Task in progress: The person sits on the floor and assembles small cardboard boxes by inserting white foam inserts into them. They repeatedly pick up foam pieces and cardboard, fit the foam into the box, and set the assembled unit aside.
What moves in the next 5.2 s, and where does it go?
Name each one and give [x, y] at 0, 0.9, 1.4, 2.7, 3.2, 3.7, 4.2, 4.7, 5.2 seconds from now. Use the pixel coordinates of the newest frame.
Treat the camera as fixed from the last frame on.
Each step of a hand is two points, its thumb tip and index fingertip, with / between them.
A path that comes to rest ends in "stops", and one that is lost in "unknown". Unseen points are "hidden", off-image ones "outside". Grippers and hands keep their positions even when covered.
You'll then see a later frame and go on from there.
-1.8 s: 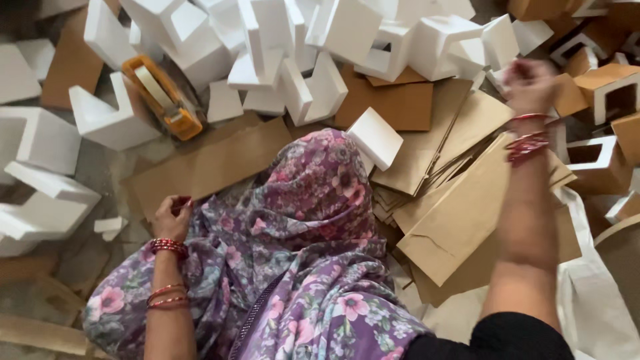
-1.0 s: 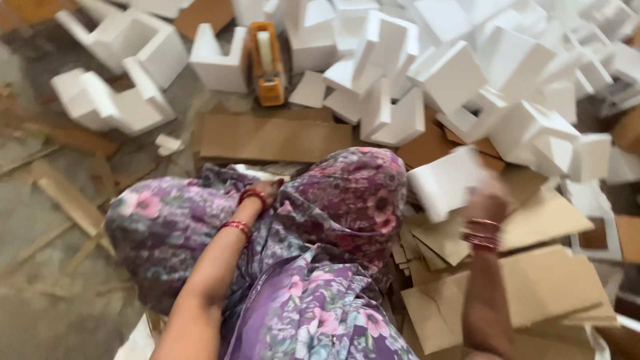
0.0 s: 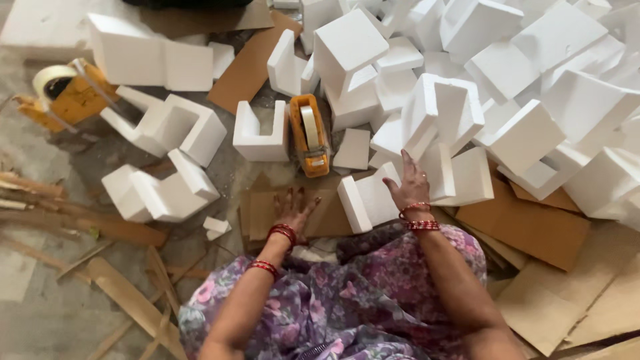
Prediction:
white U-shaped foam insert: [372, 198] [336, 179] [343, 185] [306, 200] [303, 200] [298, 197] [302, 199] [301, 197] [307, 206]
tan cardboard strip: [318, 212] [284, 197] [284, 204] [273, 216] [301, 210] [301, 206] [339, 189] [305, 209] [305, 240]
left hand: [306, 242]/[317, 196] [271, 226]/[251, 190] [249, 208]/[233, 195] [253, 228]/[238, 212] [278, 206]/[275, 196] [280, 198]/[273, 196] [281, 199]/[273, 197] [284, 198]/[273, 193] [273, 227]/[271, 214]
right hand: [383, 179]/[404, 148] [326, 190]/[342, 160] [316, 195]/[326, 171] [277, 207]/[286, 200] [278, 209]/[280, 207] [312, 205]/[304, 202] [366, 183]/[376, 178] [314, 208]/[326, 175] [329, 193]/[305, 170]

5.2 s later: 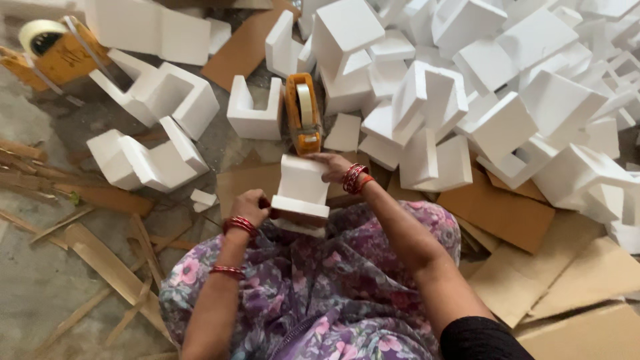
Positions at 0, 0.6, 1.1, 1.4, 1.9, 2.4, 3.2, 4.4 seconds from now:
tan cardboard strip: [300, 218] [304, 217] [304, 216] [308, 217] [309, 215] [309, 214] [316, 211] [310, 211]
orange-brown creased cardboard strip: [497, 210] [497, 210] [497, 210] [497, 210] [497, 210] [497, 210] [497, 210] [525, 236]
left hand: [267, 207]/[265, 194] [290, 223]/[290, 162] [293, 220]/[295, 164] [294, 221]/[293, 165] [296, 222]/[295, 166] [297, 222]/[298, 168] [297, 218]/[305, 169] [291, 217]/[301, 175]
right hand: [325, 176]/[303, 152] [312, 177]/[294, 154] [306, 174]/[290, 157] [304, 177]/[292, 154] [308, 172]/[299, 155] [305, 172]/[298, 156] [464, 199]/[465, 190] [498, 251]/[519, 208]

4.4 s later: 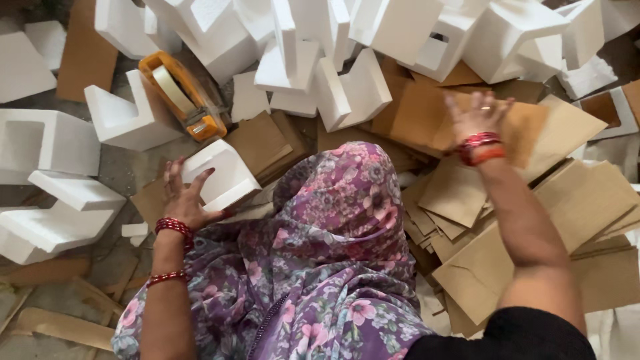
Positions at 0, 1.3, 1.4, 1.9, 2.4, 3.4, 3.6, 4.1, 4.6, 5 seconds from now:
white U-shaped foam insert: [221, 176] [193, 180] [192, 183] [198, 199] [209, 216] [233, 182] [236, 183] [227, 180] [223, 184] [222, 188]
tan cardboard strip: [240, 202] hidden hidden [245, 233] [248, 236] [256, 229] [260, 228] [254, 227] [249, 230] [249, 234]
orange-brown creased cardboard strip: [465, 122] [227, 160] [228, 161] [236, 162] [233, 170] [235, 184] [236, 182] [229, 178] [226, 183] [226, 186]
left hand: [224, 217]/[211, 172] [222, 214]/[206, 170] [222, 215]/[205, 169] [216, 207]/[191, 163] [199, 183]/[185, 165] [196, 175]/[187, 175] [194, 176]/[184, 161] [186, 173]/[186, 158] [197, 174]/[196, 162] [203, 180]/[200, 160]
right hand: [445, 149]/[449, 97] [235, 165]/[234, 153] [235, 167]/[232, 153] [239, 168]/[235, 155] [244, 161]/[243, 163] [248, 166]/[253, 164] [248, 168]/[255, 162] [242, 160]/[248, 155] [230, 164]/[211, 147] [224, 165]/[211, 152]

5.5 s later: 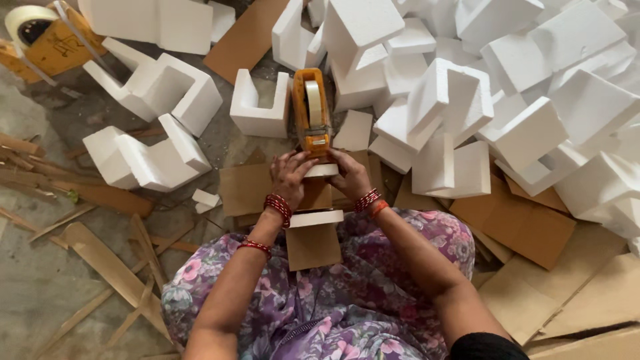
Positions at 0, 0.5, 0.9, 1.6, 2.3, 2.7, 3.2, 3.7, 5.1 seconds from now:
left hand: [297, 176]/[315, 158] [309, 171]/[321, 154] [302, 175]/[291, 134] [306, 168]/[317, 153] [304, 168]/[318, 153] [307, 170]/[318, 155] [311, 175]/[317, 158] [307, 177]/[314, 163] [306, 177]/[314, 165]
right hand: [325, 174]/[327, 146] [323, 170]/[326, 151] [326, 168]/[326, 149] [328, 158]/[329, 141] [334, 169]/[334, 170] [330, 187]/[331, 187] [330, 174]/[340, 169] [324, 137]/[323, 147] [338, 162]/[340, 144]

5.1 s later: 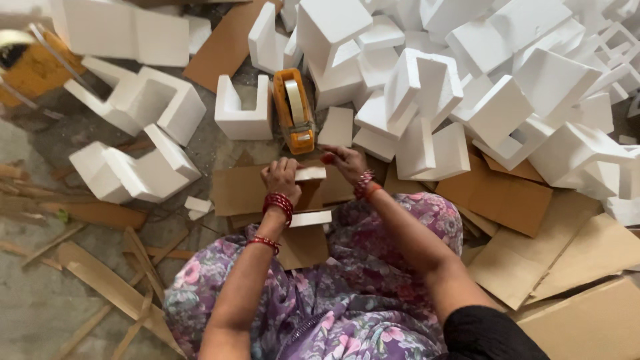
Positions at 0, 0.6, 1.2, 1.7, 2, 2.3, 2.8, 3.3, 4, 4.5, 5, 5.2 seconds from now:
white U-shaped foam insert: [310, 196] [308, 199] [322, 193] [322, 189] [324, 193] [326, 193] [323, 192] [326, 196] stops
tan cardboard strip: [303, 246] [309, 249] [312, 243] [311, 238] [312, 241] stops
orange-brown creased cardboard strip: [309, 196] [307, 200] [318, 193] [306, 192] [306, 196] [311, 194] [311, 193] [322, 196] stops
left hand: [293, 180]/[300, 167] [276, 187]/[284, 169] [305, 177]/[302, 161] [297, 177]/[305, 159] [298, 177]/[307, 160] [297, 179]/[308, 161] [308, 180]/[307, 163] [311, 185]/[309, 171] [313, 185]/[307, 171] [313, 185]/[309, 172] [298, 175]/[292, 155] [311, 186]/[306, 160]
right hand: [323, 163]/[323, 145] [314, 183]/[319, 164] [303, 129]/[306, 133] [316, 185]/[315, 190] [315, 190]/[314, 194] [316, 191]/[313, 188] [316, 190]/[316, 187] [302, 144]/[306, 152] [305, 144]/[309, 151] [310, 149]/[311, 150] [318, 169]/[321, 165] [317, 170]/[320, 165]

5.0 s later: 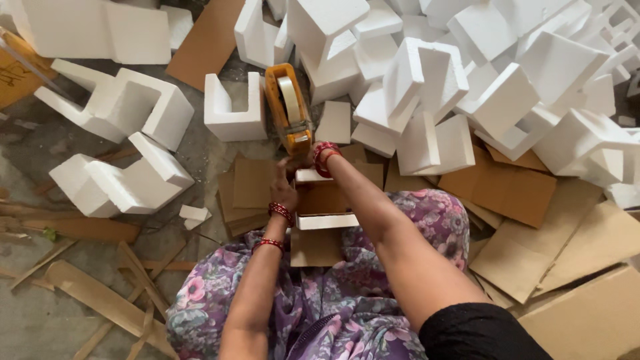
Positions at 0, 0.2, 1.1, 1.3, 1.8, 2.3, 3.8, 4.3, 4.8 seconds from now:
white U-shaped foam insert: [325, 199] [326, 201] [322, 199] [319, 197] [316, 201] [303, 195] [305, 195] [306, 192] [307, 208]
tan cardboard strip: [317, 247] [316, 248] [318, 246] [315, 241] [314, 224] [309, 228] [307, 228] [310, 224] [309, 240]
orange-brown creased cardboard strip: [322, 198] [323, 200] [321, 199] [316, 197] [311, 206] [303, 197] [304, 196] [308, 193] [309, 208]
left hand: [296, 178]/[289, 158] [311, 188]/[304, 162] [294, 190]/[285, 180] [285, 207]/[276, 204] [291, 200]/[280, 170] [284, 180]/[296, 159] [284, 183]/[298, 164] [283, 183]/[299, 163] [287, 192]/[303, 173]
right hand: [315, 169]/[318, 163] [314, 170]/[317, 164] [326, 184]/[325, 169] [325, 184]/[324, 170] [337, 200]/[343, 199] [311, 183]/[307, 149] [321, 190]/[323, 191] [318, 174]/[326, 167] [312, 140]/[311, 151]

